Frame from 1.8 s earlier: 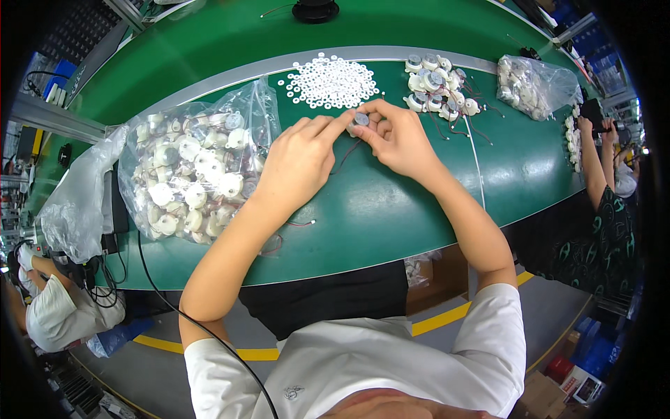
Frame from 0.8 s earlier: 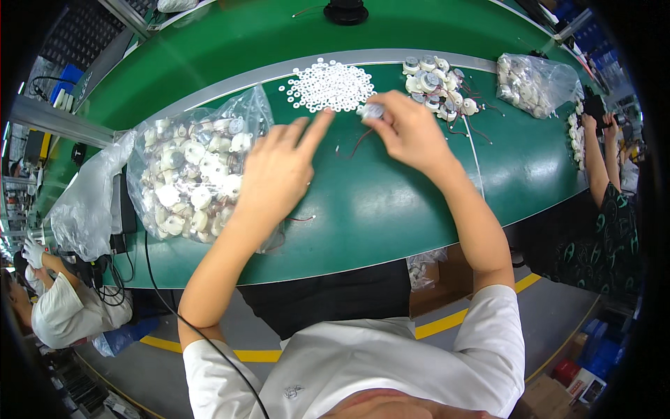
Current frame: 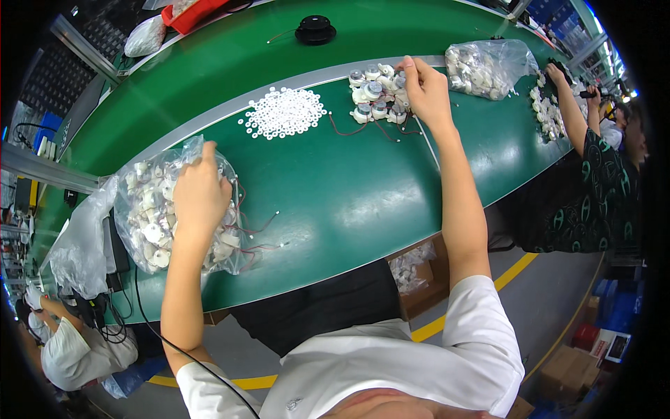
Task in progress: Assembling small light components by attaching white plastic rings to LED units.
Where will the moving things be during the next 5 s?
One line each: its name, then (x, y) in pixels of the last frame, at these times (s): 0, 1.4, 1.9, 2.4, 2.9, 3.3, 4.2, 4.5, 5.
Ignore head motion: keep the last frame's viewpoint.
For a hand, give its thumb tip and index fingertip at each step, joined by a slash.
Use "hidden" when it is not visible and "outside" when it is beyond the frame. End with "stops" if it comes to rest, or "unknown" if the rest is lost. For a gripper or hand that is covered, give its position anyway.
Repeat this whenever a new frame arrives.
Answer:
white round LED unit with wires: hidden (323, 115) (321, 135) (321, 137) (318, 139) (321, 136) (399, 78) (401, 86) hidden
small white plastic ring: hidden hidden (289, 150) (310, 150) (310, 150) hidden hidden hidden hidden
left hand: (217, 179)/(211, 145) (273, 152)/(277, 125) (286, 154)/(285, 131) (304, 163)/(300, 128) (296, 164)/(313, 131) (292, 167)/(315, 135) (232, 210)/(221, 184) (240, 207)/(231, 185) (256, 198)/(241, 180)
right hand: (404, 59)/(398, 69) (324, 116)/(309, 105) (322, 138)/(314, 116) (323, 137)/(325, 130) (316, 145)/(321, 133) (321, 148)/(318, 133) (394, 80)/(401, 74) (391, 87)/(402, 78) (298, 172)/(291, 133)

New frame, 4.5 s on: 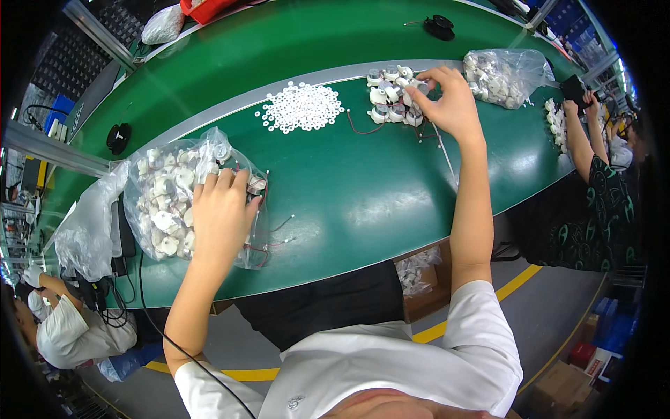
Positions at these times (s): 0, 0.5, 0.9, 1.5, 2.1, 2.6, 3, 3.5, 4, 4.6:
white round LED unit with wires: (254, 185) (263, 179) (288, 174) (345, 113) (334, 137) (323, 140) (329, 142) stops
left hand: (252, 199)/(244, 177) (269, 191)/(255, 173) (296, 184)/(282, 172) (292, 157)/(283, 124) (315, 164)/(313, 127) (309, 163)/(305, 122) (316, 168)/(307, 132) (308, 164)/(321, 133) (306, 166)/(323, 134) (297, 176)/(321, 144)
right hand: (409, 89)/(420, 81) (313, 167)/(308, 129) (294, 180)/(287, 164) (349, 111)/(336, 105) (337, 135)/(335, 134) (323, 139)/(329, 133) (321, 141)/(340, 143) (320, 142)/(335, 141) (321, 146)/(333, 144) (325, 159)/(325, 141)

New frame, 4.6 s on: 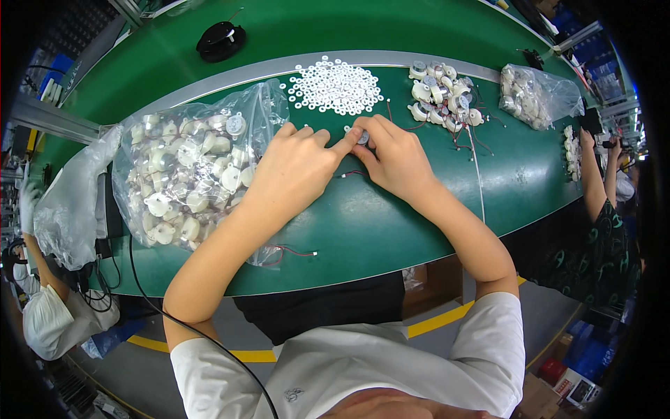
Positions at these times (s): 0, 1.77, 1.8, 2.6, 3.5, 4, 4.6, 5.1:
white round LED unit with wires: hidden (295, 177) (295, 177) (367, 128) (354, 128) (351, 132) (352, 131) (364, 121)
left hand: (319, 163)/(351, 131) (287, 188)/(299, 161) (291, 189)/(304, 160) (317, 135)/(324, 90) (329, 155)/(352, 115) (326, 153)/(355, 123) (320, 150)/(352, 127) (316, 174)/(337, 137)
right hand: (352, 149)/(357, 129) (458, 71)/(450, 66) (446, 76)/(438, 68) (366, 141)/(368, 117) (349, 128)/(365, 130) (347, 135)/(362, 130) (345, 141)/(352, 128) (356, 130)/(364, 114)

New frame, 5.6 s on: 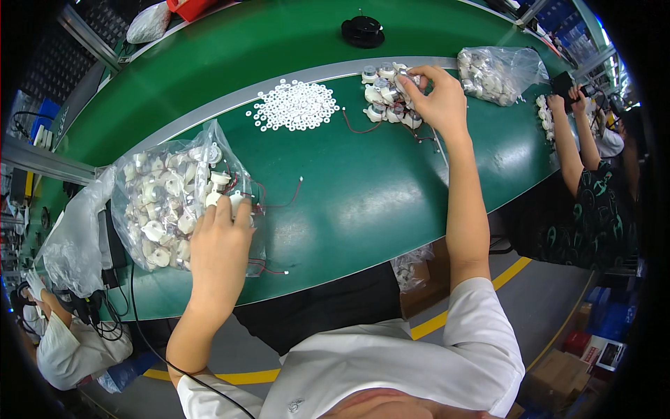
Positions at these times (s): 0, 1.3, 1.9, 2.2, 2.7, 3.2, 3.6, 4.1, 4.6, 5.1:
white round LED unit with wires: (237, 202) (295, 192) (333, 134) (376, 101) (323, 151) (314, 179) (259, 223) (249, 191) (218, 212) (236, 186)
bunch of white LED units with tangled wires: hidden hidden (256, 217) (256, 217) (256, 218) (270, 219) (254, 227) (252, 228) (254, 232) (270, 224)
left hand: (248, 233)/(242, 206) (283, 199)/(275, 176) (260, 134)/(259, 107) (274, 178)/(260, 143) (277, 258)/(233, 212) (312, 250)/(254, 202) (269, 237)/(210, 212) (271, 244)/(196, 224) (277, 230)/(199, 218) (306, 234)/(223, 201)
right hand: (401, 79)/(411, 74) (292, 218)/(287, 185) (324, 151)/(322, 125) (381, 112)/(362, 100) (316, 163)/(310, 144) (304, 199)/(303, 173) (264, 243)/(249, 212) (252, 210)/(241, 186) (219, 225)/(212, 201) (230, 195)/(230, 173)

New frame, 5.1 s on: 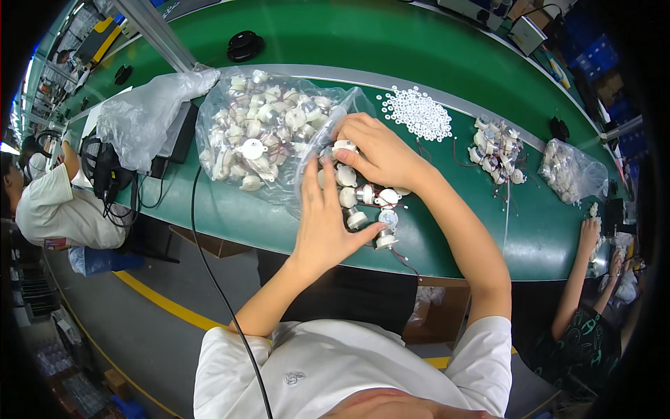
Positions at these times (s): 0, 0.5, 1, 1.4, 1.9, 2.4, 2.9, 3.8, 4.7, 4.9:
white round LED unit with wires: (343, 150) (372, 144) (420, 145) (437, 142) (447, 127) (425, 145) (427, 149) (421, 144) (434, 145) (507, 126)
bunch of white LED units with tangled wires: (361, 197) (396, 204) (400, 199) (405, 208) stops
small white plastic ring: hidden hidden hidden hidden hidden (391, 131) (413, 152) (413, 152) hidden hidden
left hand: (376, 223)/(326, 156) (403, 240)/(385, 169) (404, 230)/(371, 153) (406, 190)/(387, 120) (392, 123)/(398, 110) (382, 138)/(389, 116) (404, 160)/(417, 131) (398, 147)/(423, 131) (408, 162)/(416, 145) (402, 189)/(407, 167)
right hand: (337, 154)/(341, 136) (361, 143)/(364, 147) (421, 145)/(405, 152) (448, 138)/(421, 144) (458, 119)/(438, 112) (430, 141)/(424, 138) (430, 148)/(428, 147) (415, 142)/(426, 148) (426, 153)/(435, 141) (501, 122)/(507, 120)

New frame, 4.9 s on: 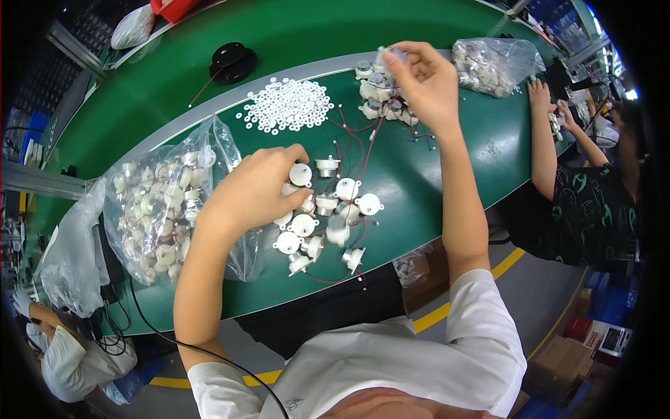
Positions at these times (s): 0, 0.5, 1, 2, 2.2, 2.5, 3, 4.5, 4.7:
white round LED unit with wires: (393, 59) (439, 36) (389, 51) hidden hidden hidden hidden hidden hidden
white round LED unit with wires: (300, 174) (301, 172) (302, 171) (334, 124) (340, 115) (334, 120) (331, 127) stops
left hand: (309, 194)/(304, 166) (340, 170)/(334, 127) (383, 200)/(386, 177) (327, 127)/(311, 108) (307, 126)/(299, 103) (294, 138)/(296, 114) (312, 136)/(310, 114) (302, 132)/(319, 112) (302, 135)/(322, 115)
right hand: (382, 58)/(390, 52) (455, 48)/(442, 30) (385, 55)/(394, 46) (330, 149)/(317, 106) (335, 134)/(331, 106) (332, 142)/(330, 110) (336, 129)/(321, 115) (326, 125)/(338, 121) (325, 125)/(337, 122)

